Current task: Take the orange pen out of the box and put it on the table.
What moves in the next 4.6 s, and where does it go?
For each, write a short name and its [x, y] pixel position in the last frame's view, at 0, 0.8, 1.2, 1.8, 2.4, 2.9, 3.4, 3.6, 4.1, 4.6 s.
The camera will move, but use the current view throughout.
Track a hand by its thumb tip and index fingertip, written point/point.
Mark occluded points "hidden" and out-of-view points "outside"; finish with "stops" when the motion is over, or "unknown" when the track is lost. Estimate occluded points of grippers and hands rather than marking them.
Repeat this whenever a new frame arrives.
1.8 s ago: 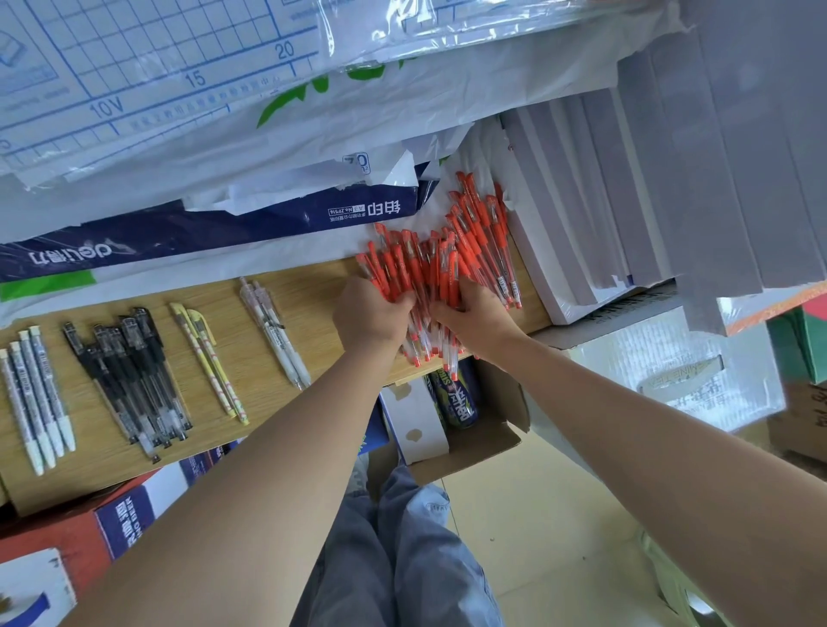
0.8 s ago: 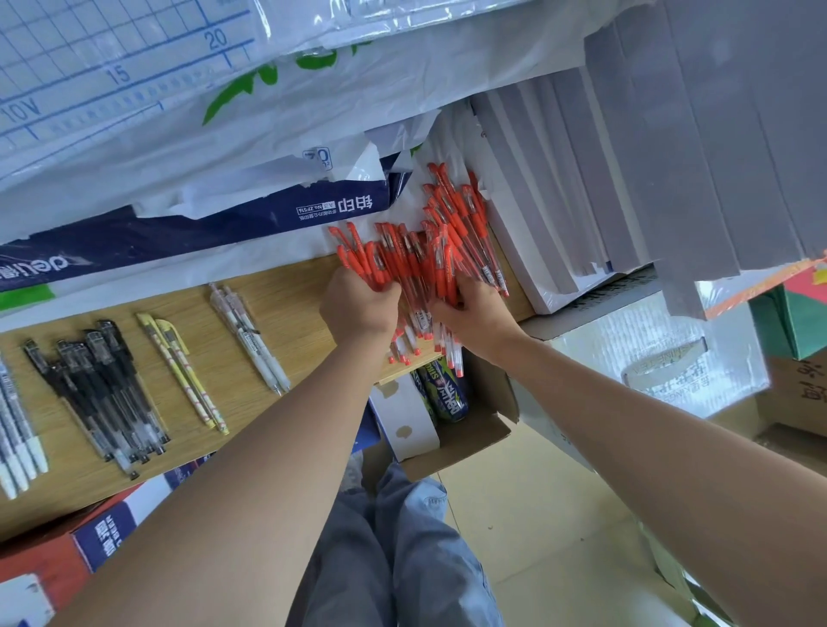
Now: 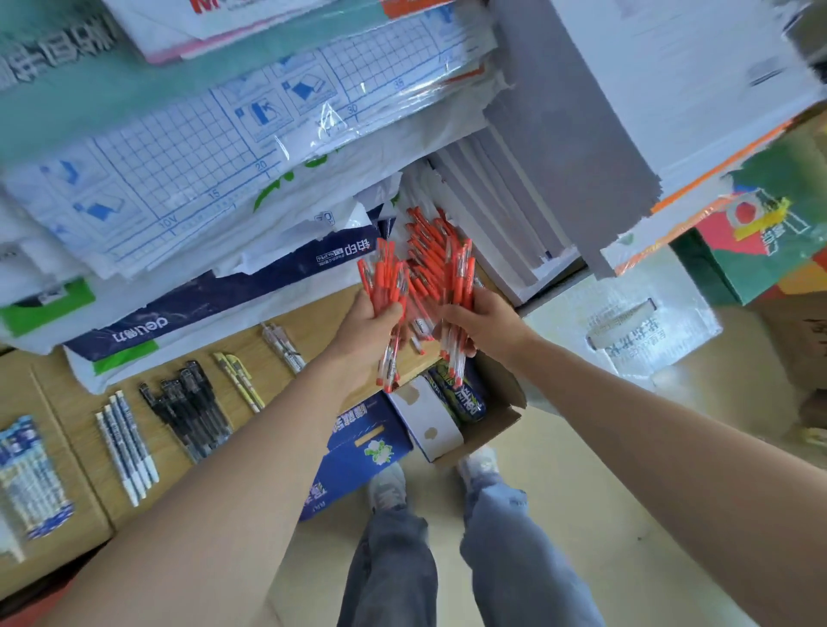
bunch of orange pens: [459, 300] outside outside outside outside outside outside stops
bunch of orange pens: [386, 300] [741, 158] outside outside outside outside outside outside outside outside
left hand: [398, 304]/[398, 300] [788, 164]/[745, 175] outside/[822, 17] outside outside outside outside outside outside outside
right hand: [439, 310]/[443, 314] outside outside outside outside outside outside outside outside outside

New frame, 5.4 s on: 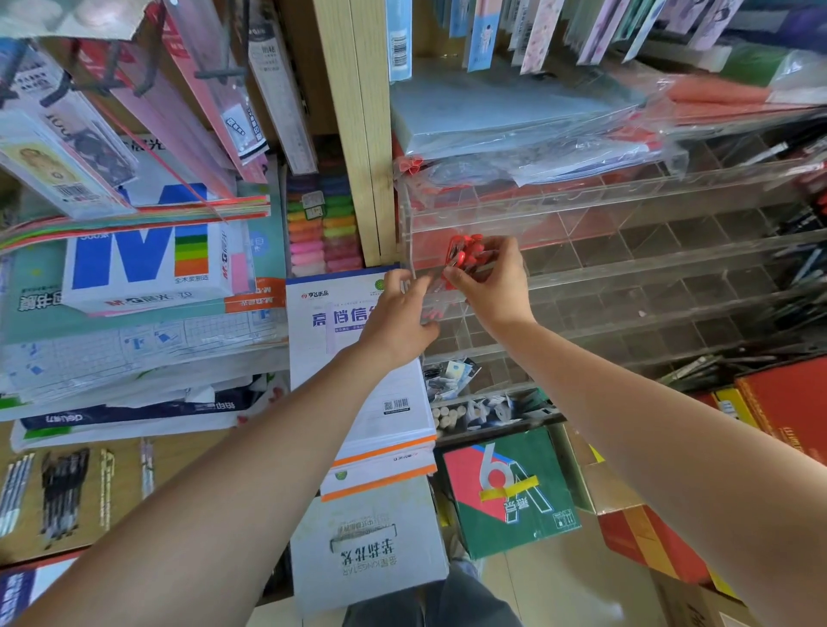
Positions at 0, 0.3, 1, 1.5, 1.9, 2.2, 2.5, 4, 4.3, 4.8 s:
bunch of orange pens: hidden hidden hidden hidden hidden hidden [265, 452] [206, 432] [275, 393] [496, 288]
bunch of orange pens: hidden hidden hidden hidden hidden hidden [240, 450] [169, 421] [219, 385] [384, 314]
left hand: [437, 319]/[432, 271] [436, 324]/[432, 286] [274, 388]/[279, 384] [140, 532]/[144, 536] [209, 490]/[214, 482] [246, 461]/[227, 458] [255, 457]/[237, 466] [183, 434]/[172, 448] [231, 398]/[226, 418] [397, 329]/[391, 342]
right hand: [446, 269]/[478, 249] [462, 271]/[481, 250] [286, 386]/[277, 393] [207, 491]/[206, 488] [252, 473]/[276, 453] [257, 464]/[289, 441] [250, 462]/[274, 463] [195, 435]/[189, 446] [260, 391]/[257, 410] [460, 294]/[454, 306]

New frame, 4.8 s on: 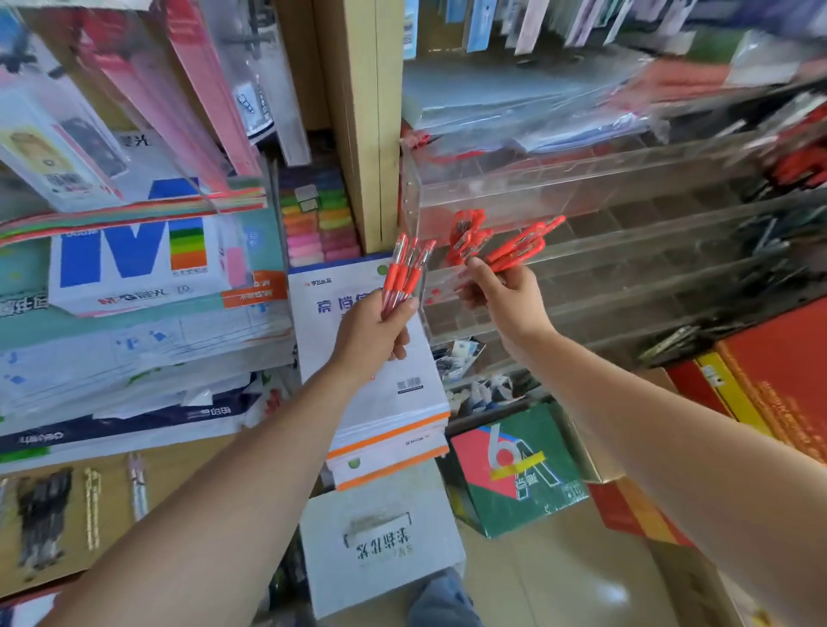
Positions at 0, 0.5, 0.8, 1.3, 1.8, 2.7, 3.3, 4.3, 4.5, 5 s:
bunch of orange pens: [507, 255] [494, 219] [486, 229] [472, 228] hidden hidden hidden hidden hidden hidden
bunch of orange pens: [399, 287] [400, 262] [398, 264] [407, 268] [445, 280] [487, 219] [484, 213] [467, 227] [462, 230] [453, 234]
left hand: [412, 301]/[408, 314] [412, 275]/[408, 289] [410, 279]/[407, 291] [417, 284]/[414, 296] [448, 309]/[442, 320] [444, 283]/[426, 238] [447, 282]/[431, 245] [449, 271]/[439, 235] [444, 265]/[432, 231] [441, 274]/[429, 252]
right hand: [472, 263]/[466, 276] [468, 229]/[467, 236] [450, 246]/[478, 226] [466, 227]/[484, 226] [445, 266]/[449, 279] [483, 193]/[498, 207] [473, 201]/[489, 210] [470, 224]/[477, 213] [471, 222]/[478, 219] [461, 219]/[470, 218]

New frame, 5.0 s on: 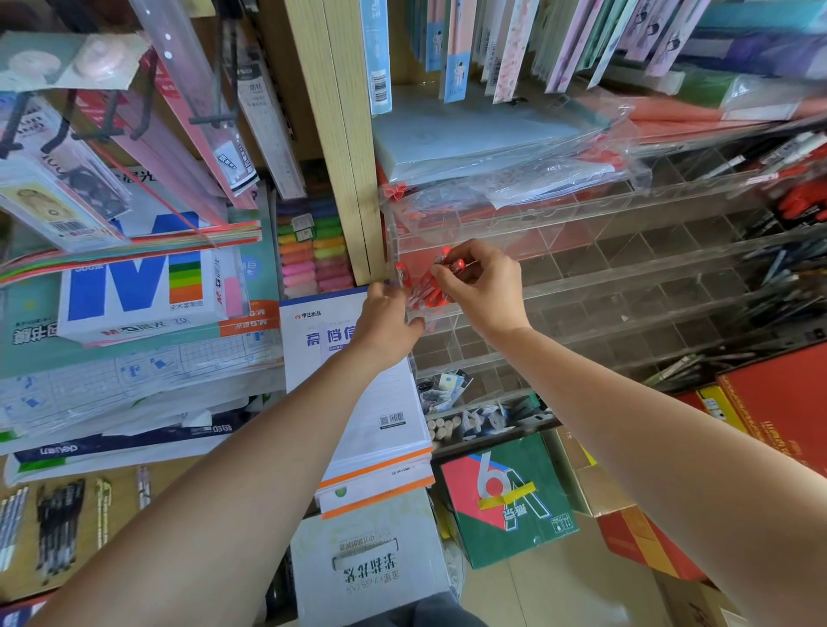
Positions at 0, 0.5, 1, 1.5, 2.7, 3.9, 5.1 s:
left hand: [420, 317]/[412, 292] [423, 323]/[413, 297] [410, 291]/[410, 280] [422, 278]/[417, 282] [413, 297]/[406, 282] [191, 514]/[200, 513] [246, 475]/[235, 489]
right hand: [437, 268]/[446, 267] [442, 273]/[445, 270] [442, 284]/[448, 283] [441, 276]/[453, 279] [446, 279]/[452, 266] [234, 494]/[257, 482] [262, 467]/[271, 468]

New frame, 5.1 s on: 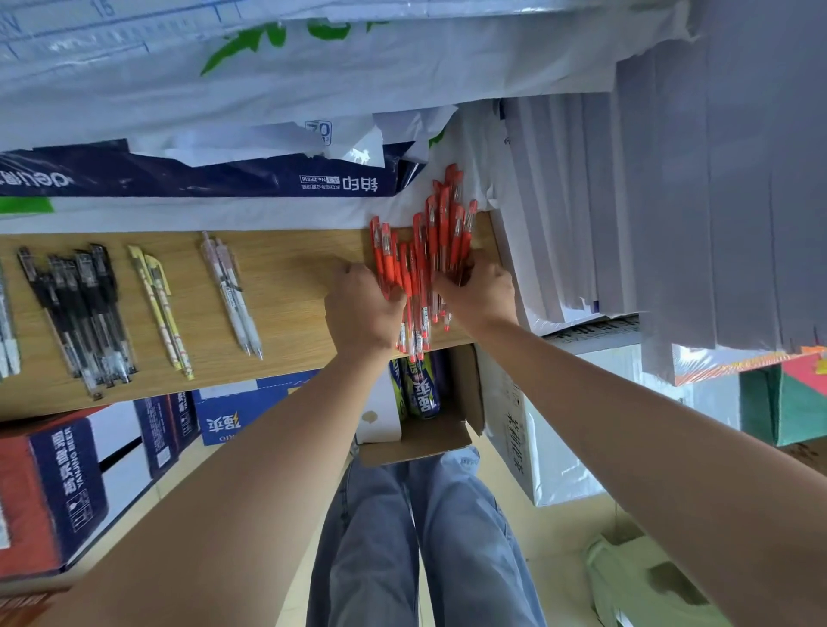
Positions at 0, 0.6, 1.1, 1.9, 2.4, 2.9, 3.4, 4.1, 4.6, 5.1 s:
bunch of orange pens: [455, 252] [457, 281] [456, 285] [653, 441] hidden hidden hidden hidden hidden hidden
bunch of orange pens: [385, 265] [379, 266] [367, 266] [551, 268] hidden hidden hidden hidden hidden hidden
left hand: [401, 277]/[383, 296] [394, 290]/[357, 279] [370, 285]/[351, 285] [672, 236]/[648, 290] unknown
right hand: [437, 268]/[451, 271] [436, 289]/[443, 296] [435, 288]/[435, 294] [575, 444]/[605, 469] outside unknown

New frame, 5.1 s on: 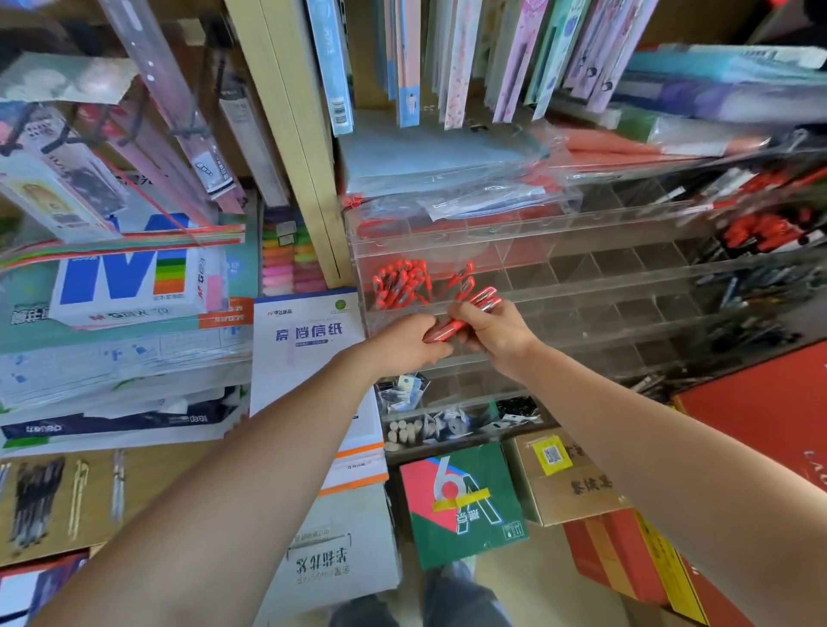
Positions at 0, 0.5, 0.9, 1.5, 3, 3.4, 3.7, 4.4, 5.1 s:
bunch of orange pens: [461, 318] [502, 263] [489, 262] [471, 272] [454, 280] [454, 280] hidden hidden hidden
bunch of orange pens: hidden hidden hidden hidden hidden hidden [182, 474] [219, 467] [208, 461]
bunch of orange pens: hidden hidden hidden hidden hidden hidden [194, 449] [241, 442] [239, 451]
left hand: [453, 346]/[448, 343] [426, 317]/[419, 299] [423, 311]/[422, 295] [421, 306]/[416, 291] [315, 341]/[320, 333] [151, 463]/[157, 460] [171, 492]/[174, 488] [221, 480]/[205, 468] [205, 476]/[194, 470]
right hand: [450, 314]/[455, 322] [492, 256]/[498, 260] [480, 252]/[488, 251] [461, 271]/[466, 263] [345, 327]/[341, 331] [160, 449]/[161, 444] [204, 470]/[206, 470] [221, 449]/[241, 447] [218, 458]/[247, 452]

